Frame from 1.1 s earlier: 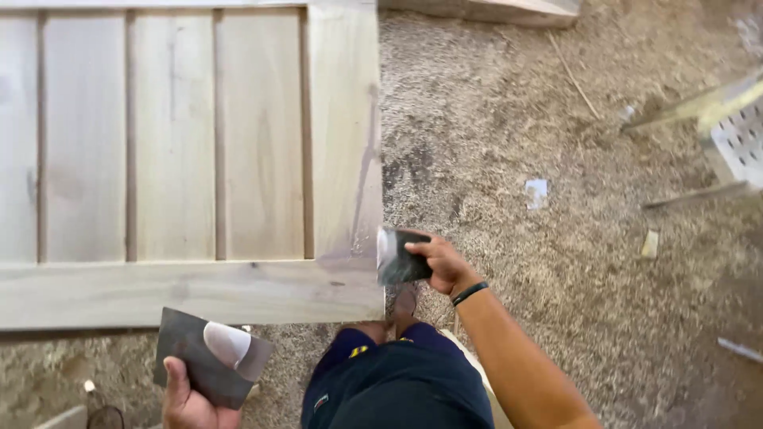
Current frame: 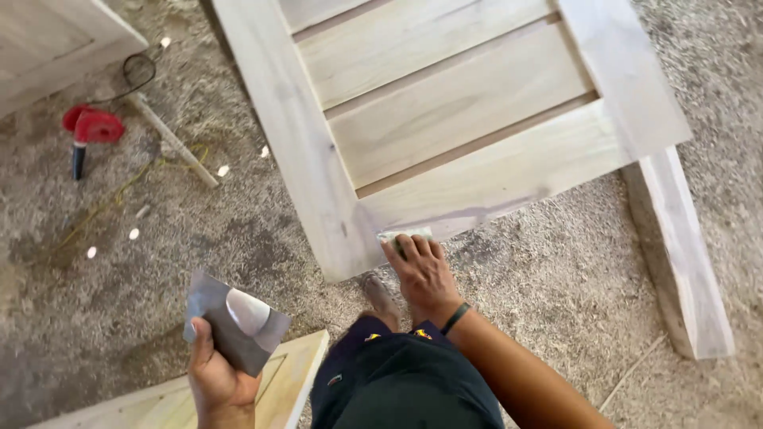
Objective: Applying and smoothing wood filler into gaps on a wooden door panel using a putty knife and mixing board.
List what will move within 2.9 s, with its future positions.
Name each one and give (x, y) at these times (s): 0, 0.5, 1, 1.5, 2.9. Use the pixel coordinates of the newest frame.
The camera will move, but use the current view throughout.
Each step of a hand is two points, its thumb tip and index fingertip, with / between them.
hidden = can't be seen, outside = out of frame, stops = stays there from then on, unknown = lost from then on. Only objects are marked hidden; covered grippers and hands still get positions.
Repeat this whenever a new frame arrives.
metal mixing plate with filler: (236, 321) (225, 369) (298, 403) (419, 382) (426, 316)
small dark putty scraper: (404, 243) (377, 261) (350, 236) (413, 226) (474, 261)
left hand: (192, 323)/(218, 299) (180, 381)/(202, 353) outside/(274, 403) (399, 418)/(390, 386) (413, 329)/(417, 310)
right hand: (404, 267)/(385, 240) (386, 275)/(362, 257) (366, 233)/(351, 250) (433, 224)/(415, 242) (490, 253)/(474, 275)

